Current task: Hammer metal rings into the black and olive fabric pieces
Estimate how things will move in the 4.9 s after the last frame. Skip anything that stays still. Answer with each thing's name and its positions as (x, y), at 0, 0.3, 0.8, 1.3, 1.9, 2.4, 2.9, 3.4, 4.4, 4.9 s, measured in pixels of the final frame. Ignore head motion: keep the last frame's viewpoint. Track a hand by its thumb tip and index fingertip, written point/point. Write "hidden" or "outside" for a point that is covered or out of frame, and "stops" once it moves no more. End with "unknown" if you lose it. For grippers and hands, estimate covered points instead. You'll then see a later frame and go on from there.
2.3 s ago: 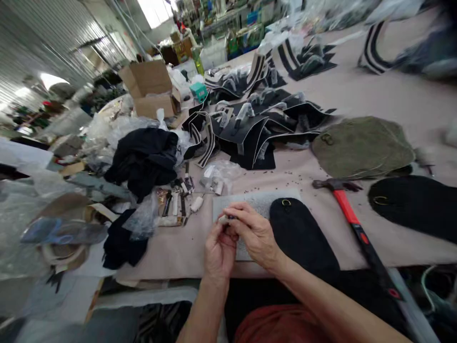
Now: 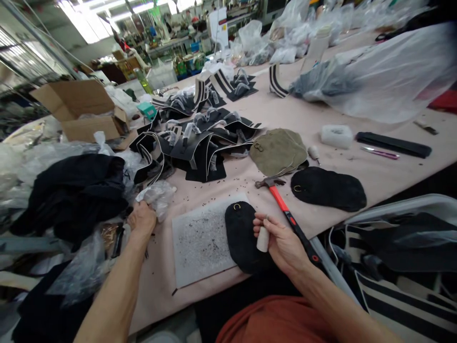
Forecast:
white-handled hole punch: (264, 237) (259, 234) (236, 222) (221, 203) (219, 203) (211, 228) (240, 257) (240, 255) (206, 207) (158, 248)
black fabric piece with metal ring: (241, 232) (241, 232) (241, 232) (241, 232) (246, 229) (246, 228) (244, 223) (282, 191) stops
black fabric piece with metal ring: hidden hidden hidden hidden hidden hidden (264, 256) (264, 256) (243, 221) (234, 222)
left hand: (148, 207)/(146, 208) (186, 220)/(183, 212) (243, 225)/(232, 216) (226, 200)/(222, 201) (220, 200)/(218, 201) (221, 229)/(216, 231) (244, 262)/(240, 256) (244, 260)/(240, 254) (214, 207)/(210, 209) (167, 244)/(165, 244)
right hand: (261, 219)/(257, 216) (263, 218)/(258, 215) (250, 222)/(244, 230) (242, 225)/(238, 205) (251, 216)/(255, 213) (252, 209)/(254, 207) (243, 199)/(246, 201) (293, 169)/(297, 165) (247, 202)/(244, 194) (237, 202)/(233, 194)

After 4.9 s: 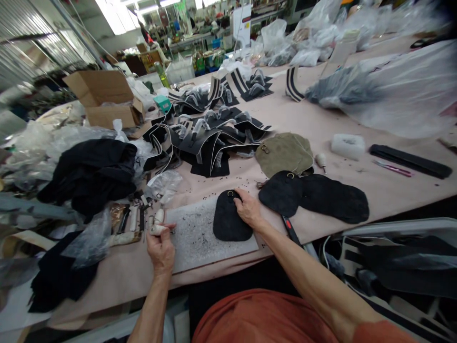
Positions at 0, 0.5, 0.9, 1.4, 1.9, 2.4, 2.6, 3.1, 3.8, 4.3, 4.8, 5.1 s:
white-handled hole punch: (159, 229) (201, 206) (217, 193) (221, 192) (222, 192) (228, 191) stops
red and black claw hammer: (289, 229) (289, 229) (289, 229) (289, 229) (289, 229) (289, 229) (289, 229) (294, 224) (265, 194) (265, 185) (265, 169) (257, 194)
black fabric piece with metal ring: (231, 217) (239, 223) stops
left hand: (167, 227)/(165, 227) (207, 206)/(205, 205) (224, 192)/(221, 192) (226, 191)/(224, 191) (227, 191)/(226, 191) (234, 193)/(232, 194) (235, 194)/(233, 193) (236, 196)/(235, 195) (235, 197)/(235, 198) stops
right hand: (237, 199)/(234, 191) (240, 201)/(240, 202) (239, 203)/(239, 194) (234, 214)/(234, 203) (235, 213)/(236, 202) (242, 209)/(243, 198) (270, 208)/(272, 202) (289, 230)/(288, 228) (276, 205)/(280, 212) (273, 194)/(283, 205) (270, 190)/(275, 201) (266, 201)/(274, 209)

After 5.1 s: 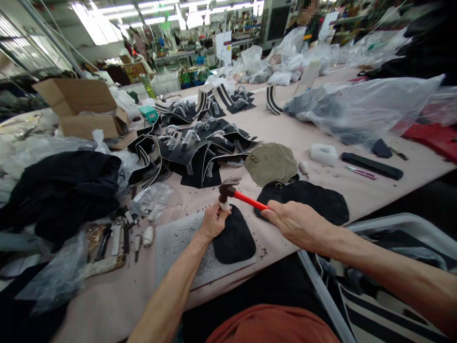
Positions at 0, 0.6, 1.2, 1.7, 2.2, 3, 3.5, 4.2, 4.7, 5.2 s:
white-handled hole punch: (224, 204) (225, 204) (219, 197) (196, 205) (211, 228) (246, 276) (229, 232) (217, 203) (210, 200) (203, 198)
red and black claw hammer: (253, 203) (261, 201) (250, 188) stops
black fabric piece with metal ring: (233, 236) (233, 236) (231, 236) (239, 230) (238, 216) (235, 231) (294, 217) (276, 200) (248, 187) (236, 184)
pile of black white-edged panels with handles: (204, 150) (204, 150) (204, 150) (204, 150) (204, 150) (204, 150) (204, 150) (204, 150) (201, 141) (196, 142)
left hand: (229, 209)/(231, 207) (230, 208)/(230, 205) (224, 194)/(220, 195) (207, 205)/(202, 206) (222, 225)/(218, 218) (243, 264)/(251, 262) unknown
right hand: (263, 209)/(271, 217) (261, 200)/(261, 211) (231, 217)/(237, 203) (239, 212)/(240, 211) (248, 217)/(247, 218) (253, 227)/(259, 226) (289, 198)/(289, 196) (271, 186)/(273, 184) (251, 182)/(251, 184) (237, 178)/(238, 177)

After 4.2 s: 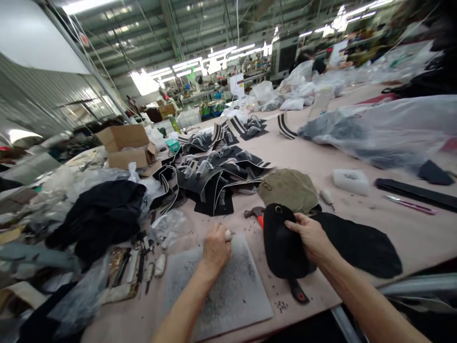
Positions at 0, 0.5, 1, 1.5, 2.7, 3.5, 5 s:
white-handled hole punch: (228, 235) (221, 231) (214, 228) (208, 224) (217, 240) (204, 253) (225, 246)
black fabric piece with metal ring: (294, 238) (294, 238) (294, 238) (294, 238) (288, 244) (230, 245) (240, 253)
black fabric piece with metal ring: (286, 242) (257, 227) (247, 224) (226, 219) (228, 214) stops
pile of black white-edged panels with handles: (218, 178) (214, 170) (210, 170) (219, 176) stops
left hand: (225, 233)/(227, 234) (231, 193)/(230, 189) (190, 202)/(194, 202) (202, 226)/(208, 222) (213, 241)/(216, 237) (207, 246)/(206, 245) (229, 246)/(229, 243)
right hand: (284, 222)/(287, 218) (262, 216)/(263, 217) (248, 209)/(250, 208) (232, 208)/(231, 202) (285, 219)/(281, 219) (249, 260)/(256, 259) (252, 257)/(259, 262)

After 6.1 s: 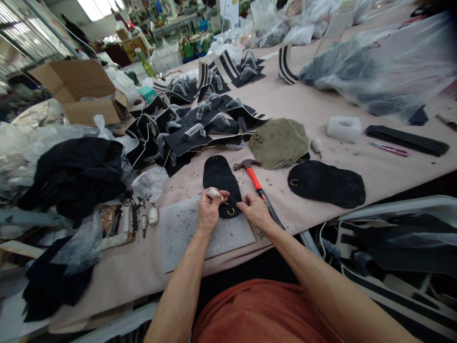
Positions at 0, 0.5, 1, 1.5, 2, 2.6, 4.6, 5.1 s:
white-handled hole punch: (214, 193) (223, 196) (225, 195) (226, 197) (226, 198) (226, 201) (183, 195) (185, 194)
red and black claw hammer: (258, 188) (258, 188) (258, 190) (274, 160) (287, 153) (261, 202) (273, 203) (273, 203)
black fabric piece with metal ring: (228, 199) (231, 201) (216, 174) stops
black fabric piece with metal ring: (315, 181) (315, 181) (315, 181) (315, 181) (315, 181) (315, 181) (315, 181) (320, 173)
left hand: (220, 193)/(217, 191) (231, 199)/(226, 194) (232, 200)/(230, 196) (232, 202)/(230, 198) (231, 203)/(230, 199) (231, 204)/(230, 201) (192, 194)/(190, 197) (194, 193)/(193, 196)
right hand: (239, 203)/(245, 207) (238, 204)/(244, 207) (259, 204)/(261, 197) (273, 178)/(278, 188) (292, 191)/(300, 199) (278, 208)/(288, 214) (230, 165)/(230, 164) (296, 181)/(289, 179)

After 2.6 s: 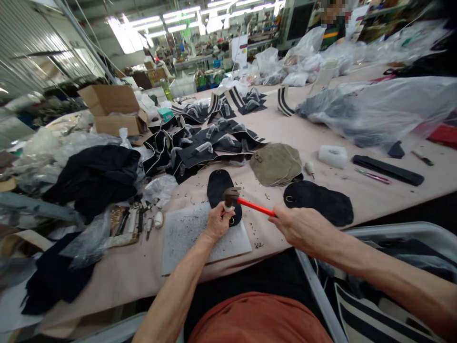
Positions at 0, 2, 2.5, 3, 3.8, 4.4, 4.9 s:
white-handled hole punch: (228, 208) (189, 199) (191, 199) (191, 201) (198, 203) (212, 203) (213, 206)
red and black claw hammer: (258, 209) (270, 214) stops
black fabric piece with metal ring: (308, 197) (308, 197) (311, 191) (281, 202) (221, 208) (225, 211) (226, 209)
left hand: (232, 211)/(231, 208) (197, 199)/(195, 202) (199, 198)/(197, 202) (198, 200)/(197, 203) (206, 202)/(204, 201) (219, 204)/(217, 203) (220, 206)/(217, 206)
right hand: (272, 214)/(280, 221) (233, 177)/(233, 176) (291, 196)/(285, 194) (275, 189)/(275, 191) (231, 219)/(229, 221) (233, 233)/(225, 226) (234, 233)/(225, 225)

